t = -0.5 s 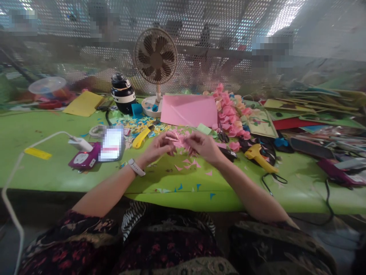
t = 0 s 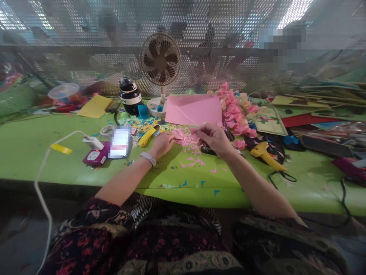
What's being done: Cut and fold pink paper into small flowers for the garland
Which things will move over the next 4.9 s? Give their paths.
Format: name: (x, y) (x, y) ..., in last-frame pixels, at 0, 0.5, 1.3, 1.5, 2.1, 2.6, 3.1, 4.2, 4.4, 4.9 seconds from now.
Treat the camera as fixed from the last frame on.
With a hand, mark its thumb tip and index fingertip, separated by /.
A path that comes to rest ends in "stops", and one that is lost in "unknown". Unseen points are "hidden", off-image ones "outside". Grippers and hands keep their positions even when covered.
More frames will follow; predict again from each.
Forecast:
small folded pink paper piece: (194, 135) (184, 139) stops
left hand: (175, 142)/(178, 140) (175, 132)/(172, 132) (186, 146)/(185, 144) (186, 145)/(185, 144) (182, 138)/(183, 141) (181, 137)/(181, 141) (183, 141)/(182, 143) stops
right hand: (193, 132)/(197, 136) (185, 138)/(188, 141) (185, 140)/(189, 141) (184, 141)/(188, 142) (183, 141)/(190, 142) (184, 143)/(191, 145) (184, 139)/(190, 142) (184, 140)/(187, 141) stops

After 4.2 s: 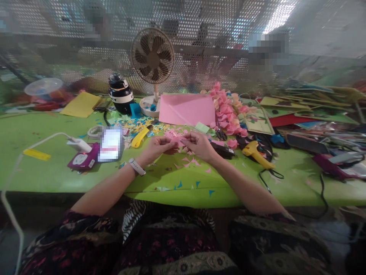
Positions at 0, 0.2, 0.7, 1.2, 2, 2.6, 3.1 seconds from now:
small folded pink paper piece: (178, 141) (178, 141) (179, 141) (178, 142) (178, 142) (178, 142) (171, 142)
left hand: (179, 143)/(177, 145) (178, 143)/(177, 145) (178, 143)/(176, 144) (178, 144)/(175, 145) (177, 144)/(173, 145) (178, 146)/(173, 146) (173, 144)/(170, 144)
right hand: (178, 141)/(181, 141) (178, 141)/(181, 141) (178, 141)/(181, 141) (177, 140)/(181, 142) (177, 141)/(180, 142) (177, 142)/(182, 144) (200, 142)/(201, 135)

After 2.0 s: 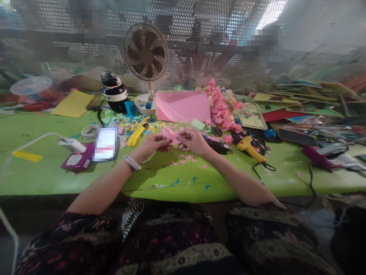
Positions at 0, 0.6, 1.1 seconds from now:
small folded pink paper piece: (174, 139) (175, 139) (167, 139)
right hand: (173, 138)/(177, 139) (173, 139)/(178, 141) (196, 139)/(197, 132)

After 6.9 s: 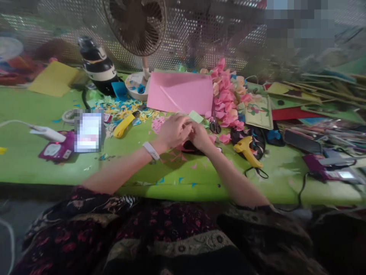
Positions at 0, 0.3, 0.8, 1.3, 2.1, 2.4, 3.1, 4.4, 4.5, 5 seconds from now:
small folded pink paper piece: hidden (180, 140) (180, 146) (178, 132) (179, 135) (179, 133) (178, 135) stops
left hand: (190, 129)/(190, 124) (183, 146)/(183, 141) (182, 146)/(181, 140) (176, 130)/(176, 122) (177, 129)/(177, 123) (176, 129)/(176, 123) (177, 131)/(176, 123) (181, 145)/(182, 125) (181, 145)/(182, 125) (181, 140)/(181, 130)

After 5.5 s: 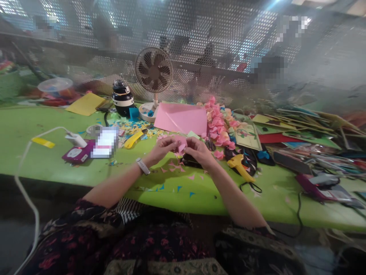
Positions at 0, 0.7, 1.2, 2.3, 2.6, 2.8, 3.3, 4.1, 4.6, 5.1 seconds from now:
left hand: (181, 143)/(178, 149) (181, 147)/(179, 152) (183, 152)/(181, 151) (177, 144)/(179, 139) (178, 143)/(180, 140) (178, 144)/(181, 140) (177, 143)/(179, 138) (176, 143)/(179, 138) (176, 143)/(179, 139) (179, 145)/(180, 137)
right hand: (181, 150)/(182, 145) (182, 150)/(180, 144) (184, 148)/(180, 146) (182, 147)/(184, 150) (183, 146)/(184, 147) (183, 145)/(185, 146) (183, 145)/(184, 145) (183, 145)/(184, 144) (183, 144)/(183, 144) (184, 146)/(185, 136)

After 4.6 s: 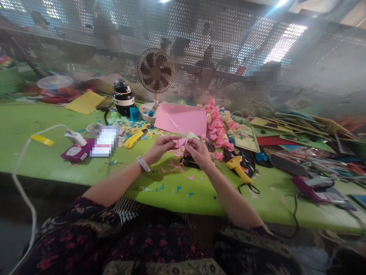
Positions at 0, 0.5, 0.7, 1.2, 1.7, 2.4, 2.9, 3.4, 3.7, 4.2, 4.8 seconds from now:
left hand: (176, 143)/(179, 139) (179, 145)/(180, 137) (179, 144)/(177, 139) (179, 144)/(178, 136) (179, 143)/(177, 135) (177, 141)/(176, 138) (180, 144)/(178, 142) (180, 145)/(178, 145) (180, 146)/(179, 147) (180, 146)/(182, 147) (173, 135)/(177, 132)
right hand: (183, 145)/(183, 144) (184, 146)/(185, 137) (184, 146)/(181, 141) (184, 145)/(179, 143) (183, 146)/(178, 141) (181, 149)/(177, 138) (182, 149)/(179, 142) (181, 151)/(178, 144) (181, 151)/(178, 146) stops

